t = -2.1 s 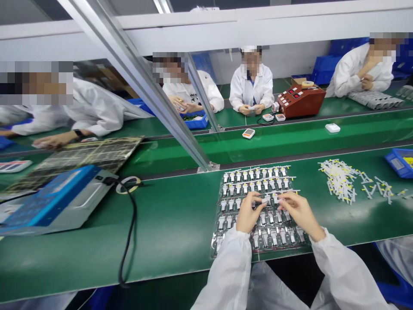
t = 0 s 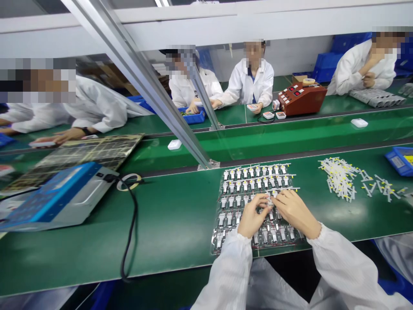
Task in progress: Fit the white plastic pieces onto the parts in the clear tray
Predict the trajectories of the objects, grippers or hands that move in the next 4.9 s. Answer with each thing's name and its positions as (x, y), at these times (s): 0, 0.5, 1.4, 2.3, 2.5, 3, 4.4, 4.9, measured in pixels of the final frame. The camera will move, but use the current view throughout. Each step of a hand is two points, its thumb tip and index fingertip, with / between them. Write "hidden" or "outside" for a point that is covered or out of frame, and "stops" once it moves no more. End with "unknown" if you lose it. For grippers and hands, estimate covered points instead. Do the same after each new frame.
small white wired part: (270, 202) (262, 195) stops
small white wired part: hidden hidden hidden (253, 198) (253, 198) (252, 199) (271, 211) (272, 211)
white plastic strip with yellow tab: (272, 199) (264, 192) stops
white plastic strip with yellow tab: hidden hidden hidden hidden hidden (334, 184) (273, 206) (273, 206)
left hand: (270, 207)/(269, 198) (261, 197)/(260, 192) (258, 198)/(258, 192) (252, 203)/(253, 197) (253, 204)/(253, 197) (253, 202)/(252, 199) (273, 217)/(268, 203) (272, 215)/(267, 204)
right hand: (276, 204)/(271, 202) (291, 199)/(287, 189) (299, 203)/(295, 198) (328, 196)/(325, 193) (334, 192)/(334, 191) (330, 188)/(329, 189) (279, 211)/(273, 210) (280, 211)/(273, 209)

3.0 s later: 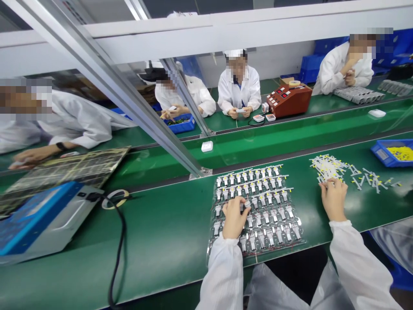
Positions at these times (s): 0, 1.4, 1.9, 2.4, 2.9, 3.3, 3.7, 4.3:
small white wired part: (247, 204) (264, 215) (264, 214) (264, 214) (252, 204) (244, 201) (246, 202) (247, 203)
white plastic strip with yellow tab: (325, 181) (265, 210) (265, 209) (264, 209) (253, 199) (246, 197) stops
left hand: (247, 207)/(246, 203) (266, 220)/(260, 207) (265, 219)/(260, 208) (265, 218)/(260, 208) (253, 208)/(253, 202) (245, 201)/(245, 197) (246, 202)/(247, 199) (235, 204)/(238, 204)
right hand: (321, 185)/(321, 186) (271, 214)/(265, 213) (272, 214)/(265, 213) (273, 214)/(264, 213) (277, 212)/(272, 197) (291, 207)/(287, 199) (292, 207)/(288, 201) (294, 207)/(290, 203)

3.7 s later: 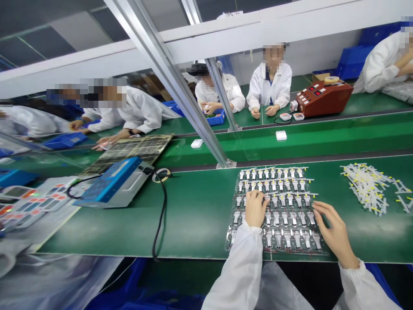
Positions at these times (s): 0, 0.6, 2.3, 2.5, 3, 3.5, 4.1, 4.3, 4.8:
small white wired part: hidden (259, 201) (259, 200) (260, 200) (289, 216) (299, 219) stops
white plastic strip with yellow tab: hidden hidden (395, 208) (387, 204) (319, 196) (300, 205) stops
left hand: (267, 200)/(268, 197) (256, 199)/(259, 199) (261, 203)/(257, 198) (263, 203)/(257, 198) (289, 220)/(284, 211) (296, 224)/(294, 217) (295, 226)/(298, 222) (295, 226)/(302, 224) (296, 221)/(292, 215)
right hand: (317, 215)/(312, 208) (318, 215)/(314, 210) (393, 207)/(393, 208) (391, 204)/(388, 203) (324, 200)/(320, 197) (305, 210)/(302, 203) (304, 212)/(301, 206) (303, 212)/(301, 208) (307, 212)/(302, 203)

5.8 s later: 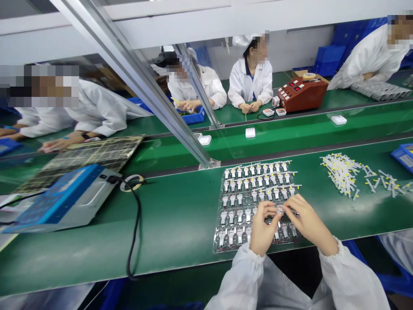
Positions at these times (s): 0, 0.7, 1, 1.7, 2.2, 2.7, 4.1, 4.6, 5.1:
small white wired part: (280, 209) (280, 218) (280, 222) (277, 224) (277, 227) (272, 224) (246, 197) stops
white plastic strip with yellow tab: (281, 207) (281, 215) (280, 218) (278, 221) (278, 223) (273, 221) (247, 193) stops
left hand: (281, 212)/(273, 205) (284, 224)/(279, 218) (282, 226)/(283, 219) (277, 229)/(281, 221) (279, 225)/(286, 238) (274, 225)/(275, 227) (247, 197)/(246, 195) (248, 196)/(246, 193) (248, 198)/(246, 197)
right hand: (284, 207)/(284, 213) (285, 215)/(283, 221) (285, 218)/(283, 222) (282, 221)/(279, 226) (281, 219)/(279, 225) (275, 217)/(275, 224) (272, 199)/(271, 202) (261, 187)/(262, 188) (261, 184)/(262, 188)

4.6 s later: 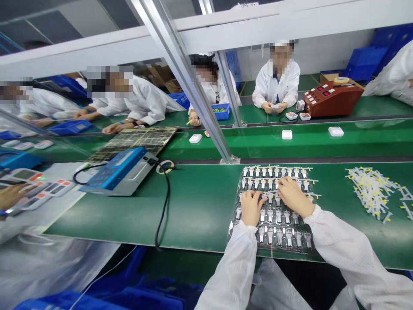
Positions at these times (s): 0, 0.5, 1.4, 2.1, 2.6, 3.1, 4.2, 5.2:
small white wired part: (263, 197) (264, 197) (268, 196) (271, 199) (278, 208) (276, 209) (279, 198) (267, 192)
white plastic strip with yellow tab: (265, 194) (266, 193) (274, 195) (273, 197) (278, 204) (276, 206) (281, 195) (268, 189)
left hand: (264, 198)/(263, 194) (264, 199)/(263, 198) (276, 200)/(270, 196) (271, 201)/(271, 199) (279, 208)/(286, 213) (276, 208)/(285, 215) (271, 214)/(270, 203) (262, 200)/(265, 188)
right hand: (279, 190)/(279, 192) (279, 188)/(280, 192) (281, 191)/(281, 195) (277, 198)/(275, 201) (279, 199)/(278, 206) (277, 201)/(279, 208) (277, 197)/(275, 195) (269, 187)/(264, 183)

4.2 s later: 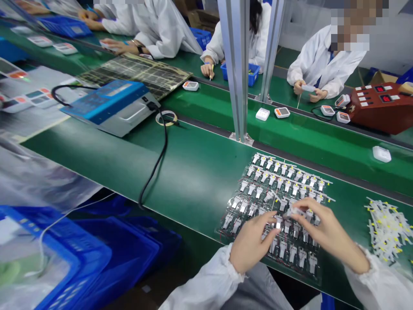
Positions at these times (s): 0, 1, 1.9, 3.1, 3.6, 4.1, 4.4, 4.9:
clear plastic tray of parts: (276, 215) (276, 215) (276, 202) (267, 204) stops
small white wired part: (292, 212) (274, 193) (267, 196) (267, 196) (267, 196) (267, 196) (267, 196) hidden
white plastic strip with yellow tab: (295, 209) (276, 190) (269, 193) (269, 193) (269, 193) (269, 193) (269, 193) hidden
white part with attached strip: hidden hidden (278, 183) (278, 183) (278, 183) (277, 180) (273, 175) (258, 174)
left hand: (278, 229)/(279, 213) (267, 201)/(275, 189) (248, 151)/(255, 147) (254, 164)/(258, 152) (255, 175)/(261, 166) (256, 176)/(258, 174) (258, 185)/(260, 176) (255, 174)/(256, 173)
right hand: (294, 215)/(291, 210) (281, 191)/(276, 184) (354, 190)/(334, 179) (283, 175)/(280, 171) (273, 176)/(270, 173) (276, 175)/(278, 176) (269, 172)/(270, 173) (251, 170)/(256, 170)

